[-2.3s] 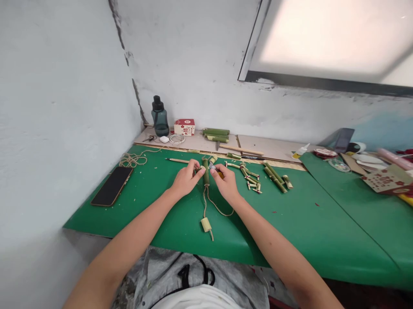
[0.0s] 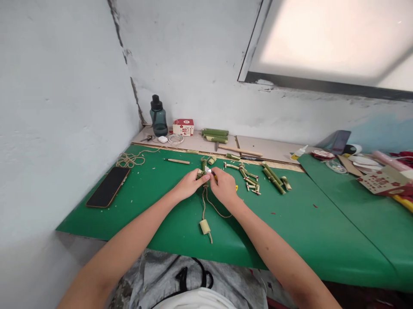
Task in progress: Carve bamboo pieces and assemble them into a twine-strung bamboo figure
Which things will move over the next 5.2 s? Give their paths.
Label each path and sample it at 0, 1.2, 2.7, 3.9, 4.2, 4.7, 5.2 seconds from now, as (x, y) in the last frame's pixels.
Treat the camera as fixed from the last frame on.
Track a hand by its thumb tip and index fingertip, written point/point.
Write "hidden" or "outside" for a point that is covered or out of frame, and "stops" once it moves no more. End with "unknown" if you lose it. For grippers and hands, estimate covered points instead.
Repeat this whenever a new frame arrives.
yellow utility knife: (214, 176) (226, 168) (213, 180) (213, 178) (214, 179) (214, 180) (216, 176)
right hand: (211, 175)/(209, 177) (220, 166)/(220, 171) (208, 178)/(207, 182) (209, 177)/(207, 179) (209, 178)/(208, 182) (208, 180)/(208, 186) (210, 173)/(211, 178)

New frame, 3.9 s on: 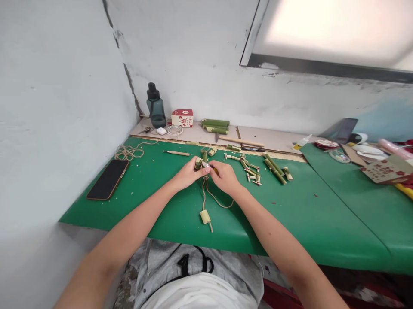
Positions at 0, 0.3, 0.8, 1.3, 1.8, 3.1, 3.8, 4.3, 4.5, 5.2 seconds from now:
yellow utility knife: (214, 169) (215, 171) (214, 171) (216, 167) (211, 174) (232, 160) (223, 164) (219, 167) (218, 168) (215, 170)
left hand: (211, 168)/(203, 167) (211, 169)/(203, 171) (212, 171)/(200, 174) (210, 169)/(198, 173) (203, 175)/(202, 174) (202, 159)/(198, 165) (196, 156)/(197, 161) (205, 168)/(196, 176) (205, 168)/(195, 175) (202, 167)/(201, 173)
right hand: (209, 168)/(208, 171) (209, 169)/(208, 174) (208, 171)/(209, 177) (211, 164)/(211, 170) (202, 173)/(200, 171) (225, 155)/(225, 157) (215, 161)/(215, 162) (211, 164)/(210, 165) (210, 165)/(208, 166) (206, 169)/(204, 169)

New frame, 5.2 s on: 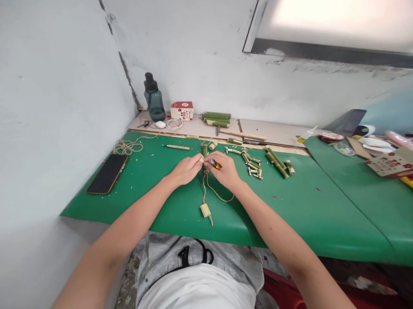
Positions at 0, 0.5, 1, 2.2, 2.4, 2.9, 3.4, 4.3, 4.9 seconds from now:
short carved bamboo piece: (202, 160) (201, 160) (201, 160) (202, 156) (203, 156) (203, 157) (204, 156) (200, 154) (196, 152)
left hand: (203, 161)/(201, 167) (204, 163)/(204, 163) (202, 163)/(200, 156) (201, 160)/(203, 158) (200, 160)/(203, 158) (200, 160)/(201, 157) (204, 160)/(204, 153) (197, 146)/(202, 150) (202, 153)/(198, 154)
right hand: (206, 162)/(205, 163) (209, 160)/(209, 162) (210, 159)/(208, 159) (212, 158)/(208, 154) (211, 158)/(208, 155) (210, 160)/(209, 161) (210, 160)/(207, 158) (207, 166)/(199, 158) (208, 164)/(202, 153)

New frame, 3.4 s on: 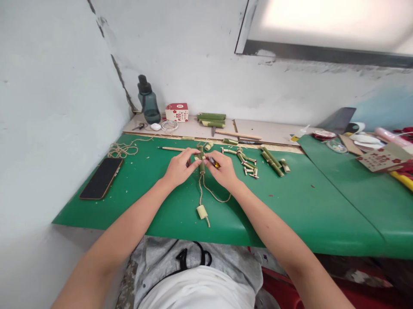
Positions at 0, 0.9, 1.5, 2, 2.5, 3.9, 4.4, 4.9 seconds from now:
short carved bamboo piece: (199, 157) (195, 155) (191, 154) (201, 156) (199, 156) (197, 163) (197, 166) (198, 167)
left hand: (200, 161)/(199, 154) (192, 148)/(197, 151) (197, 154)/(193, 156) (204, 161)/(199, 159) (204, 162)/(196, 154) (208, 176)/(200, 166) (209, 175)/(199, 170) (208, 174)/(199, 172)
right hand: (206, 161)/(203, 159) (202, 167)/(194, 160) (203, 165)/(197, 154) (208, 162)/(206, 154) (203, 163)/(204, 166) (202, 165)/(207, 173) (202, 166)/(209, 175) (202, 167)/(205, 174)

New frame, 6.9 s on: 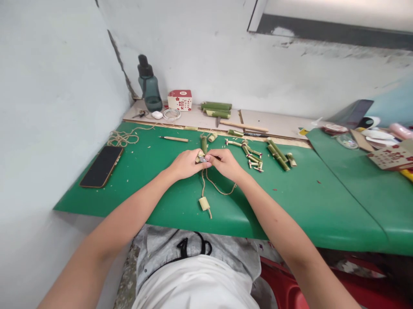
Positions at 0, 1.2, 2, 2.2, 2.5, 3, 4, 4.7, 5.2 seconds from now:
short carved bamboo piece: (200, 156) (201, 155) (200, 156) (200, 156) (199, 156) (198, 153) (200, 148) (199, 146) (203, 148)
left hand: (210, 164)/(200, 162) (212, 165)/(203, 158) (209, 165)/(200, 161) (210, 164)/(200, 161) (210, 162)/(200, 161) (209, 155)/(199, 159) (200, 154)/(202, 143) (197, 150)/(199, 143) (200, 155)/(204, 142)
right hand: (206, 156)/(207, 164) (205, 156)/(212, 166) (206, 156)/(209, 164) (206, 156)/(208, 164) (206, 154)/(208, 162) (214, 143)/(214, 154) (219, 140)/(216, 149) (217, 141)/(214, 150) (216, 142)/(213, 147)

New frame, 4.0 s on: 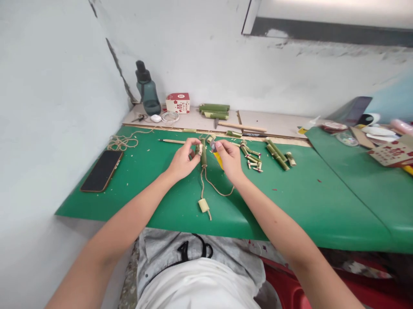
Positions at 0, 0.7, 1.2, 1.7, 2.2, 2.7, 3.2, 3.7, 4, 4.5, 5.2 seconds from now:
right hand: (216, 142)/(213, 150) (215, 143)/(212, 151) (213, 144)/(211, 149) (210, 148)/(210, 147) (207, 150)/(207, 148) (209, 149)/(211, 151) (208, 149)/(209, 152) (210, 146)/(211, 150) (209, 147)/(210, 151) (210, 146)/(209, 150) (207, 150)/(207, 151)

